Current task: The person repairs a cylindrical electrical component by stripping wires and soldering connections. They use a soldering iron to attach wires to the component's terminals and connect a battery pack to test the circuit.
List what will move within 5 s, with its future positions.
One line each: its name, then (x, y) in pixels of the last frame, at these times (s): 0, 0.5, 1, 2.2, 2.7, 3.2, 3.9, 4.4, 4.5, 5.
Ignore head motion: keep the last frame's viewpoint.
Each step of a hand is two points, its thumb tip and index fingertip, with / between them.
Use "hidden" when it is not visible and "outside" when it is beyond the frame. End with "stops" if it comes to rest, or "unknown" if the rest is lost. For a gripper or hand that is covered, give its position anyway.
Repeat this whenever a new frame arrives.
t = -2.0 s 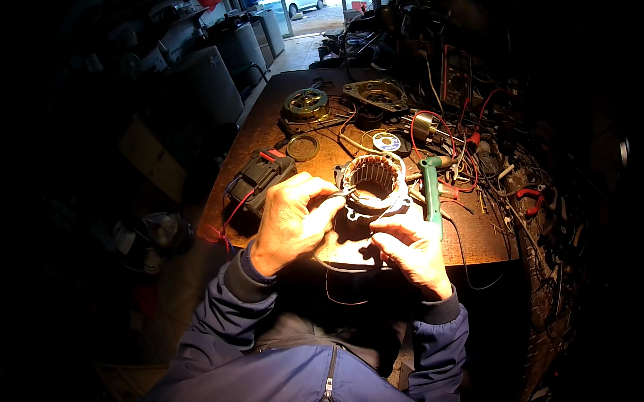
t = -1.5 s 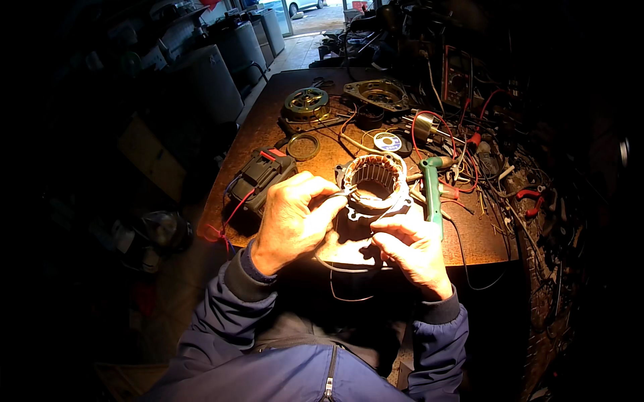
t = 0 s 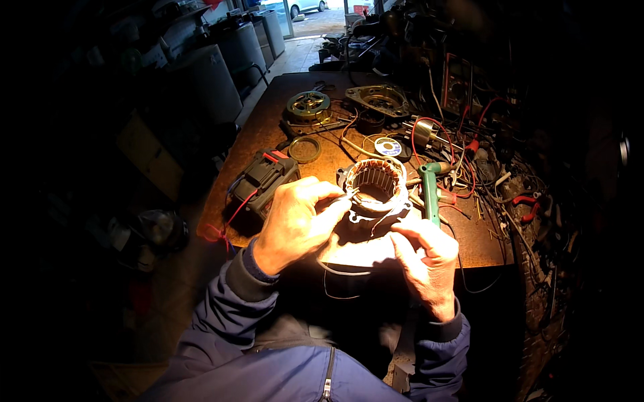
green soldering iron: (430, 192) (430, 192) (430, 192) (430, 192) (428, 190) (428, 190) (429, 190) (429, 176) stops
dark metal clip probe with grey lead: (334, 200) (336, 199) (336, 200) (338, 199) (335, 198) (335, 195) (325, 187) (321, 199) (321, 199) (331, 203)
left hand: (345, 204)/(342, 197) (348, 204)/(345, 196) (347, 204)/(344, 196) (349, 204)/(343, 196) (347, 202)/(340, 194) (345, 201)/(342, 194) (333, 187)/(332, 183) (323, 206)/(323, 203) (324, 207)/(324, 205) (333, 212)/(333, 209)
right hand: (392, 237)/(393, 226) (373, 201)/(371, 185) (371, 202)/(365, 190) (433, 209)/(445, 191) (415, 212)/(438, 199) (418, 212)/(436, 199) (419, 211)/(438, 193) (368, 193)/(366, 182) (364, 194)/(362, 184) (367, 190)/(366, 186)

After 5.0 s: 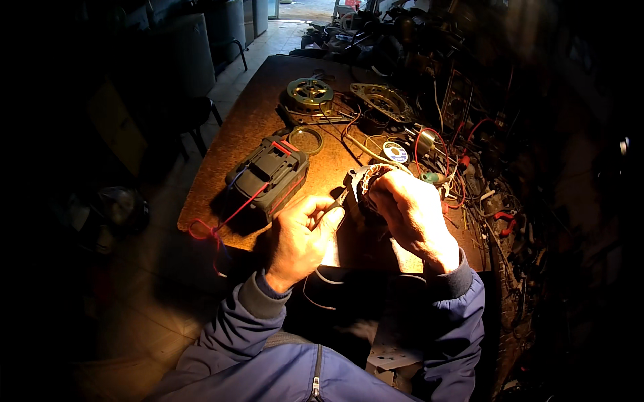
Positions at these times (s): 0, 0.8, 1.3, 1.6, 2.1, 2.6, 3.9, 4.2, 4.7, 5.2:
dark metal clip probe with grey lead: (336, 203) (338, 206) (337, 206) (337, 207) (340, 204) (344, 198) (350, 200) stops
left hand: (338, 213)/(337, 210) (342, 216)/(340, 213) (339, 217)/(337, 214) (338, 217)/(337, 212) (341, 211)/(343, 197) (341, 203)/(346, 194) (343, 205)/(347, 196) stops
right hand: (378, 194)/(377, 190) (377, 199)/(376, 191) (378, 191)/(381, 191) (423, 197)/(424, 193) (393, 221)/(397, 213) (390, 224)/(393, 216) stops

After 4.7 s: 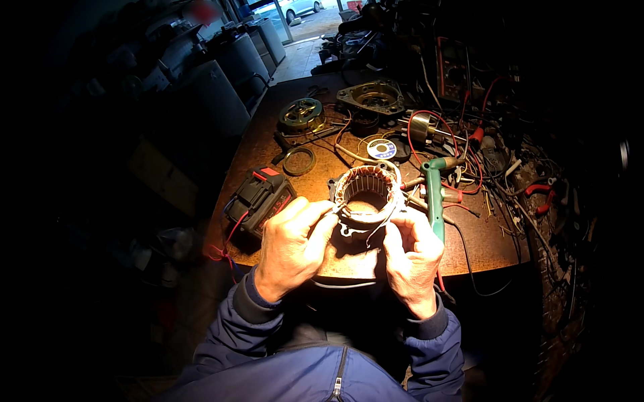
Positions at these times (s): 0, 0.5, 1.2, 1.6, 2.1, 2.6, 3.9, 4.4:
green soldering iron: (435, 190) (435, 190) (435, 190) (434, 193) (453, 186) (469, 146) (460, 149) (432, 155)
right hand: (387, 228)/(390, 220) (386, 227)/(390, 220) (387, 228)/(390, 220) (416, 229)/(428, 217) (444, 218)/(461, 197) (490, 208)/(481, 148) (449, 171)/(469, 119) (421, 164)/(415, 134)

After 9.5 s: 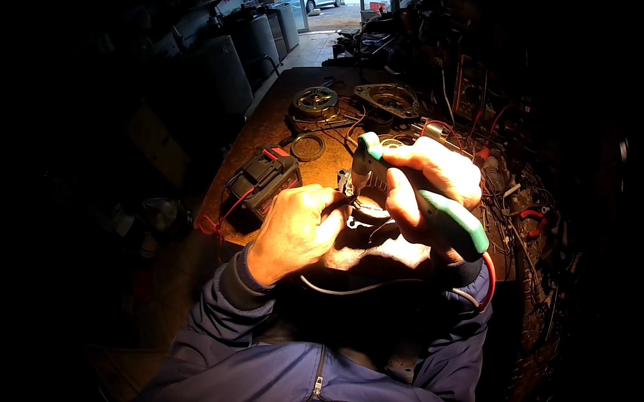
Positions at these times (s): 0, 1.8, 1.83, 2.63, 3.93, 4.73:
right hand: (390, 172)/(385, 150) (396, 170)/(391, 147) (398, 170)/(393, 146) (403, 176)/(397, 147) stops

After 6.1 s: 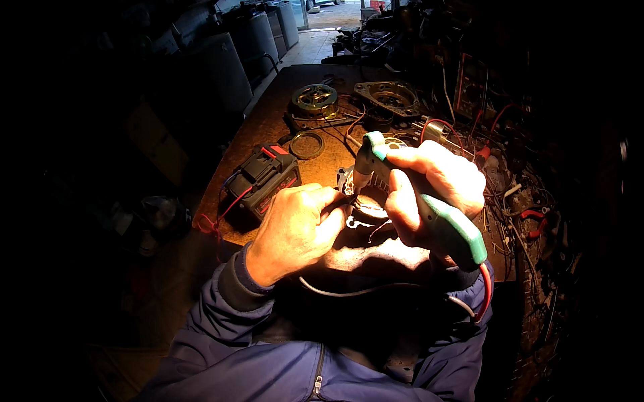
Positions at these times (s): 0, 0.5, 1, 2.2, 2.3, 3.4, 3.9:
green soldering iron: (415, 183) (414, 183) (414, 183) (434, 186) (428, 186) (421, 184) (417, 185)
right hand: (397, 174)/(390, 149) (396, 174)/(392, 147) (397, 174)/(390, 147) (413, 179)/(412, 146) (409, 178)/(406, 146) (403, 175)/(399, 145) (398, 175)/(393, 149)

